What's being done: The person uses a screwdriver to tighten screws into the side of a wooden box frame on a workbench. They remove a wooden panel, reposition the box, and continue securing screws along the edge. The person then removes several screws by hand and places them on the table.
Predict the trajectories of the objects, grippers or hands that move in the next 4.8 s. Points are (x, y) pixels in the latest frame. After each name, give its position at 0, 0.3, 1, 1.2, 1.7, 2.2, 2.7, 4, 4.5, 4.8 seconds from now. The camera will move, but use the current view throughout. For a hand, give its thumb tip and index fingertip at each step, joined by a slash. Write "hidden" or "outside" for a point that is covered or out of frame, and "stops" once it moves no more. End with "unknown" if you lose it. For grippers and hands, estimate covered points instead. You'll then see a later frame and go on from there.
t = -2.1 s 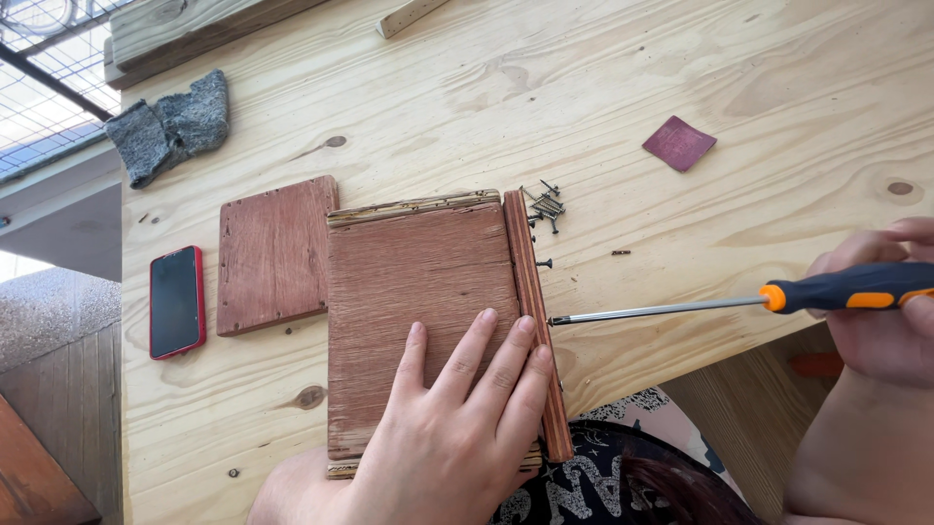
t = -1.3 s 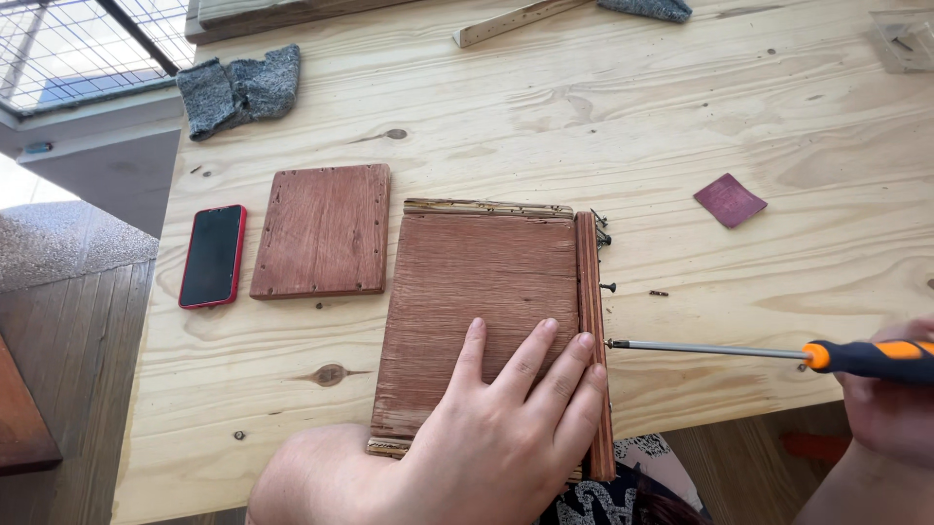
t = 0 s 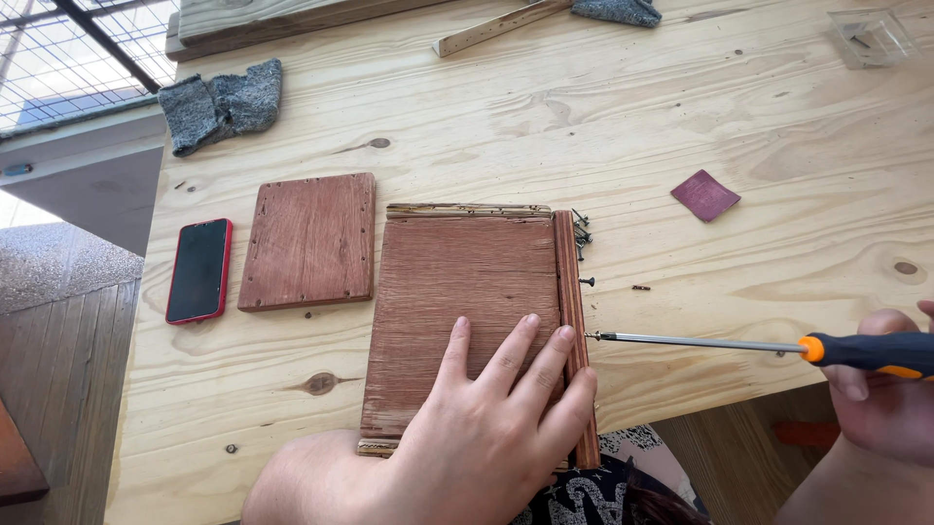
black and orange screwdriver: (820, 349) (820, 348) (824, 399) (808, 406) (797, 406) (808, 415) (803, 406) (816, 411) stops
reddish wooden box frame: (477, 338) (475, 338) (479, 321) (488, 315) (489, 312) (483, 310) (483, 312) (483, 312) (482, 314) (475, 318)
left hand: (561, 417)/(585, 375) (558, 419)/(582, 377) (545, 415)/(582, 371) (548, 409)/(587, 369) (554, 420)/(590, 362) (549, 454)/(588, 364) (549, 457)/(591, 363) (553, 424)/(585, 363) (555, 456)/(585, 365) (595, 493)/(577, 370)
right hand: outside/(920, 308) outside/(924, 307) (901, 405)/(915, 381) (888, 413)/(896, 386) (905, 399)/(881, 384) (900, 420)/(916, 428) (886, 412)/(887, 376) (900, 394)/(873, 380) outside/(913, 356) outside/(917, 377)

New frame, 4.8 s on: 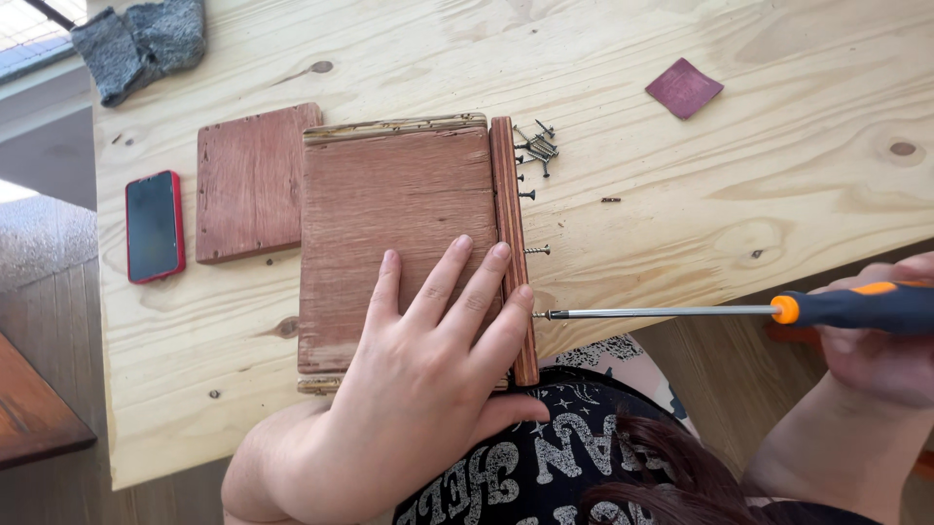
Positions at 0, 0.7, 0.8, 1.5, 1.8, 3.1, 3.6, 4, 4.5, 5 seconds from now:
black and orange screwdriver: (792, 309) (804, 308) (809, 303) (822, 314) (786, 354) (772, 332) (775, 336) (777, 333) (800, 329) (746, 332)
reddish wooden box frame: (412, 252) (394, 269) (395, 273) (410, 260) (422, 251) (416, 251) (422, 254) (422, 255) (418, 248) (427, 229)
silver screw: (541, 314) (545, 315) (545, 318) (564, 271) stops
black screw: hidden hidden hidden hidden hidden (559, 361) (561, 363) (563, 362) (568, 330) (568, 330)
left hand: (548, 418)/(522, 298) (525, 397)/(513, 363) (524, 395)/(521, 373) (536, 383)/(542, 368) (540, 375)/(547, 359) (540, 375)/(544, 359) (541, 378)/(545, 362) (542, 377)/(547, 363) (526, 373)/(545, 359) (538, 337)/(553, 323)
right hand: outside/(903, 270) outside/(916, 281) outside/(922, 273) outside/(925, 296) outside/(877, 327) (927, 338)/(868, 293) (931, 333)/(868, 296) outside/(875, 282) outside/(889, 304) (876, 322)/(823, 313)

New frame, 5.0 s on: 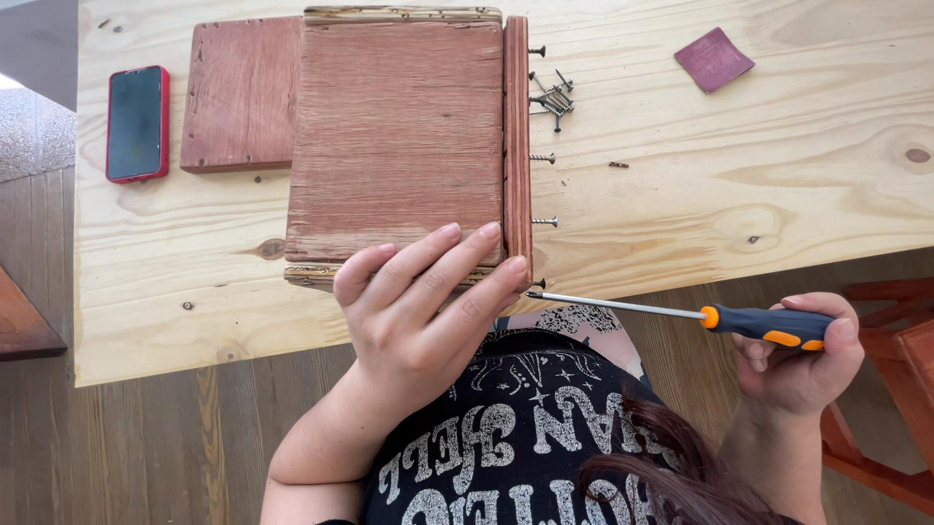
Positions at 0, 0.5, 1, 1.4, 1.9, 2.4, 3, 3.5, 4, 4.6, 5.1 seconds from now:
black and orange screwdriver: (715, 318) (701, 306) (706, 291) (696, 295) (695, 299) (697, 297) (695, 298) (708, 282) (717, 283) (720, 268) (713, 265)
reddish wooden box frame: (409, 152) (412, 149) (411, 150) (413, 147) (410, 145) (409, 149) (401, 149) (398, 158) (395, 158) (394, 164) (388, 160)
black screw: hidden (528, 293) (532, 291) (527, 291) (530, 291) (532, 291) (531, 289) (538, 287) (536, 281) (537, 279) (538, 271)
right hand: (840, 322)/(792, 308) (813, 295)/(763, 294) (823, 277)/(780, 272) (798, 278)/(756, 284) (790, 283)/(755, 289) (790, 304)/(783, 281) (743, 295)/(755, 323) (770, 256)/(757, 266) (821, 279)/(792, 257) (891, 223)/(814, 224) (813, 264)/(778, 232)

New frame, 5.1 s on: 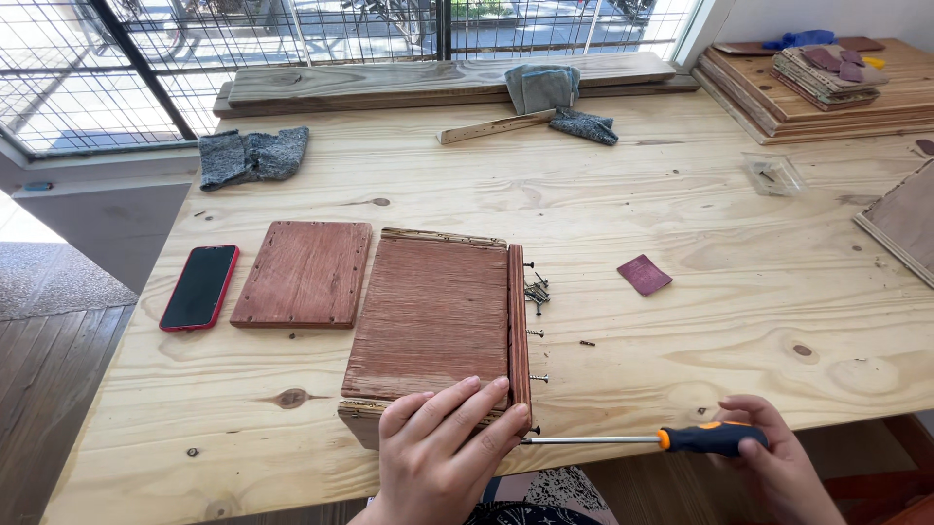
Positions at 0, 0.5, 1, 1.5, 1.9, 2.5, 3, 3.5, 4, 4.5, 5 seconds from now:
black and orange screwdriver: (670, 439) (661, 450) (666, 448) (663, 447) (671, 453) (671, 441) (676, 447) (677, 450) (682, 469) stops
reddish wooden box frame: (439, 335) (435, 337) (436, 337) (437, 333) (438, 335) (436, 330) (436, 328) (442, 326) (452, 319) stops
black screw: (522, 440) (520, 443) (521, 442) (523, 442) (523, 445) (523, 443) (524, 439) (527, 434) (534, 430) stops
right hand: (744, 439)/(714, 412) (762, 440)/(720, 432) (761, 447)/(713, 429) (745, 441)/(705, 424) (755, 459)/(728, 424) (761, 455)/(730, 418) (770, 471)/(736, 425) (773, 465)/(732, 425) (789, 477)/(752, 426) (762, 472)/(730, 435) (766, 487)/(733, 452)

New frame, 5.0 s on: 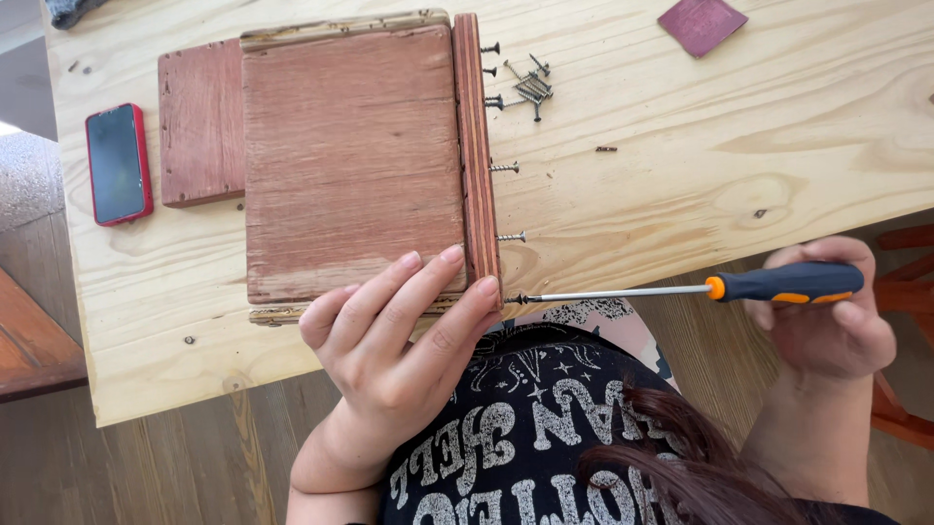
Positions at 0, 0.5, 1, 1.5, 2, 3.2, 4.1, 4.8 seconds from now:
black and orange screwdriver: (721, 287) (719, 286) (713, 294) (723, 289) (673, 296) (670, 295) (677, 288) (676, 290)
right hand: (849, 303)/(808, 261) (854, 293)/(802, 248) (824, 303)/(779, 262) (828, 291)/(788, 281) (772, 291)/(735, 288) (789, 294)/(755, 269) (799, 289)/(767, 256) (813, 277)/(767, 262)

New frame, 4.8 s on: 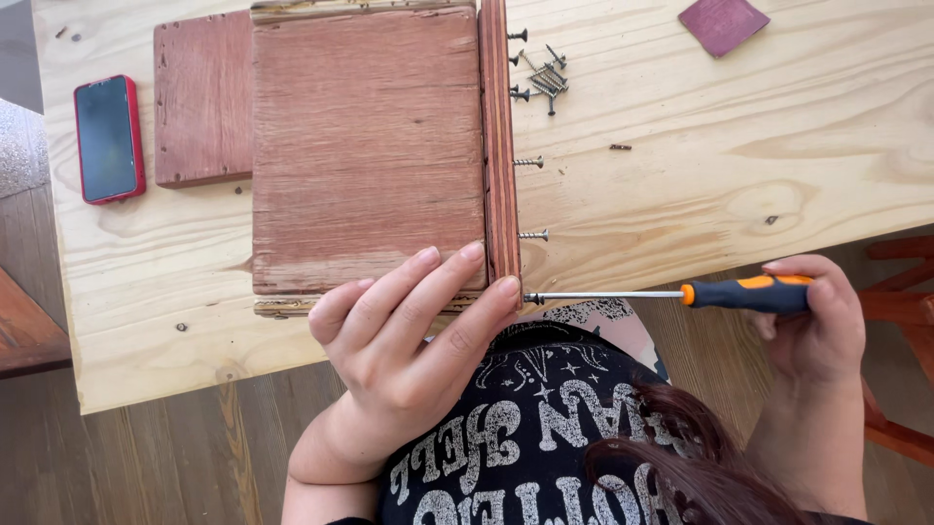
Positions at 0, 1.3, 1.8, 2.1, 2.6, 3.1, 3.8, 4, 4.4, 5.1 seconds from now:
black and orange screwdriver: (693, 295) (699, 295) (715, 293) (719, 292) (767, 269) (720, 86) (694, 83) stops
reddish wooden box frame: (382, 153) (370, 166) (358, 164) (366, 164) (374, 165) (389, 143) (390, 164) (389, 159) stops
black screw: (539, 298) (526, 318) (530, 319) hidden hidden hidden hidden hidden hidden hidden
left hand: (500, 293)/(515, 288) (493, 306)/(510, 295) (524, 325)/(503, 284) (518, 288)/(513, 286) (515, 299)/(522, 280) (532, 300)/(539, 238) (528, 293)/(501, 270) (527, 294)/(499, 272) (524, 275)/(496, 267) (523, 276)/(490, 275)
right hand: (822, 286)/(774, 268) (855, 291)/(787, 251) (840, 289)/(781, 244) (851, 272)/(779, 245) (910, 256)/(857, 234) (668, 213)/(695, 167) (527, 296)/(520, 276) (521, 301)/(525, 274) (524, 293)/(526, 273) (533, 286)/(530, 278)

